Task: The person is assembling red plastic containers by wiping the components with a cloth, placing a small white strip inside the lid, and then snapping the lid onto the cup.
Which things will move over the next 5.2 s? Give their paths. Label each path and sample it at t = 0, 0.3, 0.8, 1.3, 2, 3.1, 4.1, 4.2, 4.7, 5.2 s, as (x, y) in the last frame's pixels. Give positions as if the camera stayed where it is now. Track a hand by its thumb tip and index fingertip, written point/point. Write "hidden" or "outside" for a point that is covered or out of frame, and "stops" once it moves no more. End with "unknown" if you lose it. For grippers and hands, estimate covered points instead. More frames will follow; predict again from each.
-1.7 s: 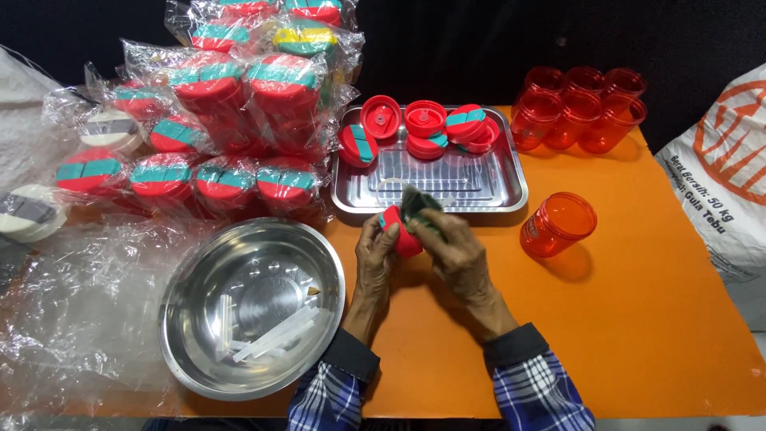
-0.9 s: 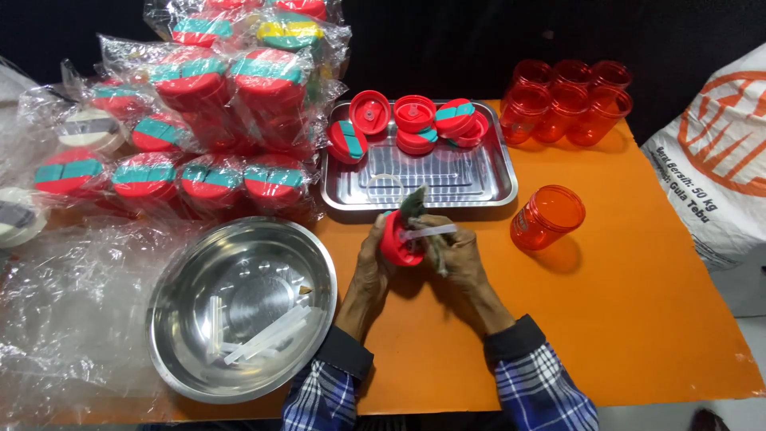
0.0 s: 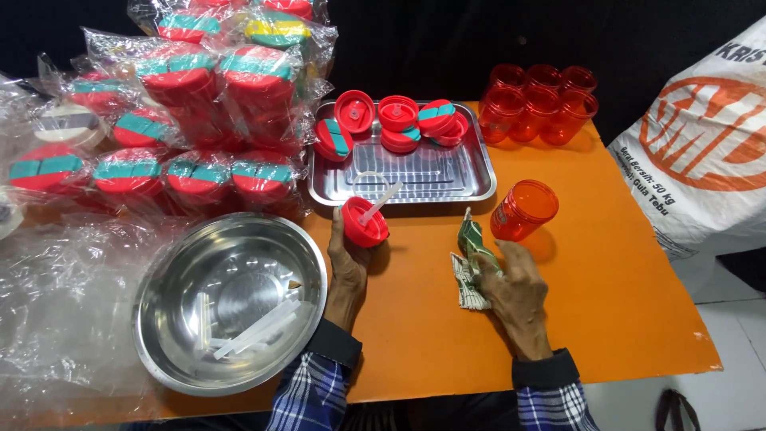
red lid with teal flap and straw: (364, 223) (364, 222) (361, 223) (346, 210) (402, 215) (394, 215) (384, 221) (384, 219) (380, 216) (384, 223)
translucent red cup: (523, 211) (523, 211) (500, 209) (400, 227) (405, 241) (394, 247) (385, 247) stops
left hand: (335, 212)/(352, 204) (332, 212)/(352, 205) (332, 215)/(353, 202) (367, 227)/(325, 186) (421, 239)/(390, 185) (415, 239)/(371, 202) stops
right hand: (474, 256)/(498, 242) (490, 220)/(571, 201) (471, 220)/(545, 183) (376, 250)/(421, 200) (391, 245)/(414, 211) (423, 251)/(416, 199) (391, 248)/(372, 196) (389, 247)/(372, 194) (363, 235)/(393, 196) (379, 244)/(370, 196)

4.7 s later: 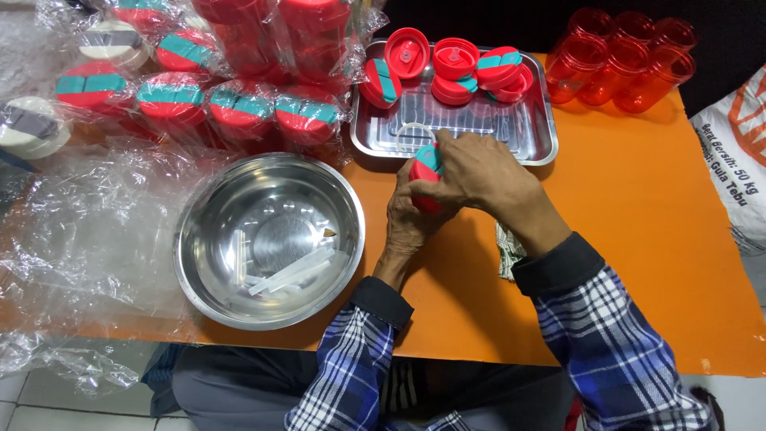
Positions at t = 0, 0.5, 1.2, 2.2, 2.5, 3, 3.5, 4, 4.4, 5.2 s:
red lid with teal flap and straw: (427, 171) (434, 178) (442, 181) (442, 172) (445, 174) (448, 170) (448, 165) (444, 162) stops
translucent red cup: (427, 201) (430, 203) (433, 205) (433, 199) (433, 201) (441, 200) (443, 195) stops
right hand: (409, 189)/(444, 150) (427, 200)/(421, 147) (459, 204)/(420, 148) (431, 212)/(436, 140) (422, 213)/(453, 131) (425, 212)/(463, 141) (418, 207)/(467, 146) (422, 203)/(468, 148) (420, 205)/(471, 156) (417, 204)/(472, 158)

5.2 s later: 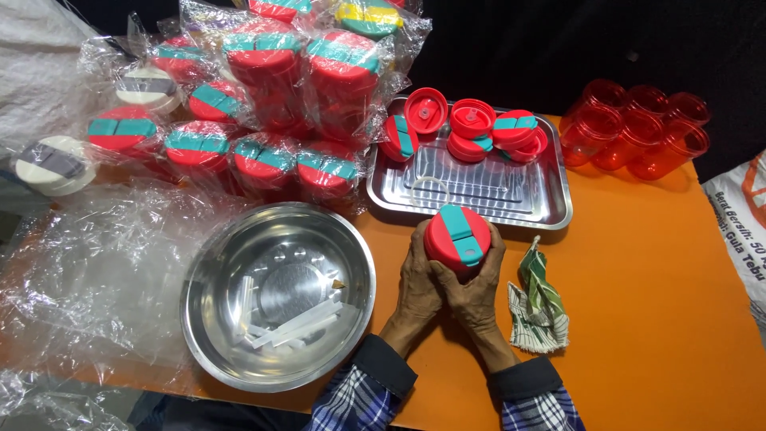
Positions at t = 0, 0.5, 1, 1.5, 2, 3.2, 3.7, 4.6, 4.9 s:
red lid with teal flap and straw: (457, 236) (457, 237) (469, 229) (482, 222) stops
translucent red cup: (454, 263) (453, 264) (459, 258) (468, 251) (468, 252) (456, 251) stops
clear plastic bag: hidden hidden hidden hidden hidden (19, 343) (19, 343) (19, 343) (22, 371)
left hand: (459, 261)/(435, 223) (460, 265)/(432, 221) (460, 268)/(446, 227) (455, 271)/(446, 233) (452, 277)/(438, 230) (172, 336)/(80, 331) (180, 320)/(120, 312) (84, 377)/outside (41, 412)/(25, 417)
right hand: (427, 266)/(485, 223) (423, 271)/(484, 222) (439, 264)/(481, 228) (447, 258)/(483, 232) (439, 263)/(484, 229) (236, 319)/(232, 288) (184, 265)/(194, 259) (124, 306)/(134, 282) (119, 307)/(179, 290)

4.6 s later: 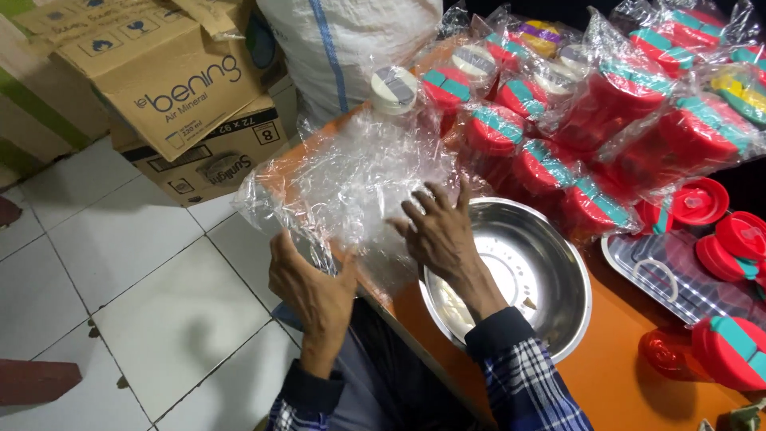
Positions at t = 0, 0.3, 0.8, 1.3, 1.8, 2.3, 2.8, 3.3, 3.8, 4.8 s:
clear plastic bag: (359, 210) (346, 222) (363, 218) (419, 189) (517, 205) (586, 232) (580, 232) (581, 231) (607, 250) (594, 334)
left hand: (354, 248)/(289, 228) (318, 252)/(307, 249) (354, 212)/(346, 214) (399, 138)/(406, 133) (405, 161)/(407, 159) (413, 164)/(394, 139) (408, 155)/(397, 148) (378, 156)/(363, 141) (437, 190)/(427, 182) (540, 294)/(556, 270)
right hand: (394, 216)/(405, 203) (390, 215)/(413, 225) (379, 287)/(390, 214) (460, 218)/(447, 204) (574, 236)/(573, 228) (628, 245)/(625, 228) (612, 248)/(608, 233) (613, 248)/(610, 236) (633, 269)/(629, 251) outside/(646, 385)

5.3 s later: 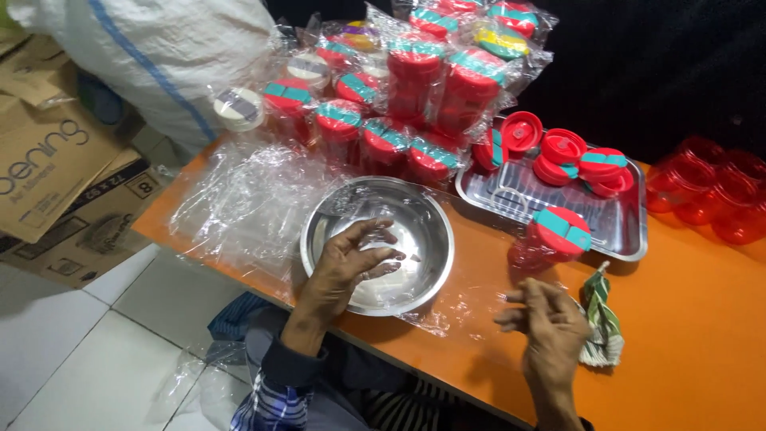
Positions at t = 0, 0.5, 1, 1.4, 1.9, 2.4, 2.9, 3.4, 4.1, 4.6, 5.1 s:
clear plastic bag: (443, 293) (472, 295) (473, 328) (482, 326) (487, 319) (456, 313) (480, 361) (489, 333) (491, 354) (488, 357) (503, 358)
left hand: (388, 250)/(394, 225) (394, 243)/(401, 232) (457, 294)/(466, 299) (443, 281)/(450, 264) (434, 254)/(441, 260) (368, 233)/(382, 230) (495, 353)/(496, 325) (464, 315)/(464, 298) (509, 316)/(513, 287) (494, 302)/(490, 291) (493, 329)/(486, 316)
right hand: (527, 285)/(521, 284) (566, 287)/(550, 299) (499, 304)/(515, 274) (539, 277)/(530, 277) (555, 283)/(546, 283) (518, 336)/(512, 330) (506, 350)/(507, 347) (556, 299)/(539, 298) (535, 301)/(525, 296) (545, 301)/(531, 295) (558, 295)/(544, 294)

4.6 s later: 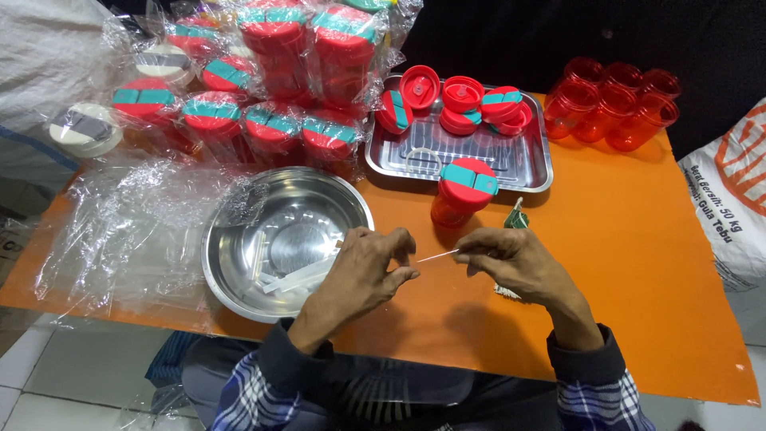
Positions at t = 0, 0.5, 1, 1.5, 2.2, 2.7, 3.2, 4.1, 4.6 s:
red lid with teal flap and straw: (468, 182) (468, 182) (468, 182) (468, 182) (468, 182) (468, 182) (468, 182) (462, 175) (535, 150)
translucent red cup: (454, 210) (454, 210) (454, 210) (454, 210) (454, 210) (454, 210) (454, 210) (447, 207) (487, 191)
clear plastic bag: (421, 326) (434, 323) (431, 304) (437, 298) (437, 313) (425, 318) (421, 327) (411, 324) (420, 311)
left hand: (416, 271)/(410, 260) (417, 299)/(410, 287) (428, 270)/(398, 274) (415, 293)/(421, 246) (418, 244)/(422, 216) (424, 252)/(441, 211) (436, 278)/(439, 270) (419, 282)/(418, 281) (436, 256)/(433, 256)
right hand: (462, 256)/(449, 253) (473, 248)/(461, 250) (397, 341)/(440, 272) (472, 309)/(448, 305) (499, 294)/(467, 285) (473, 251)/(466, 250) (462, 246)/(456, 250) (443, 208)/(468, 151) (502, 184)/(534, 110)

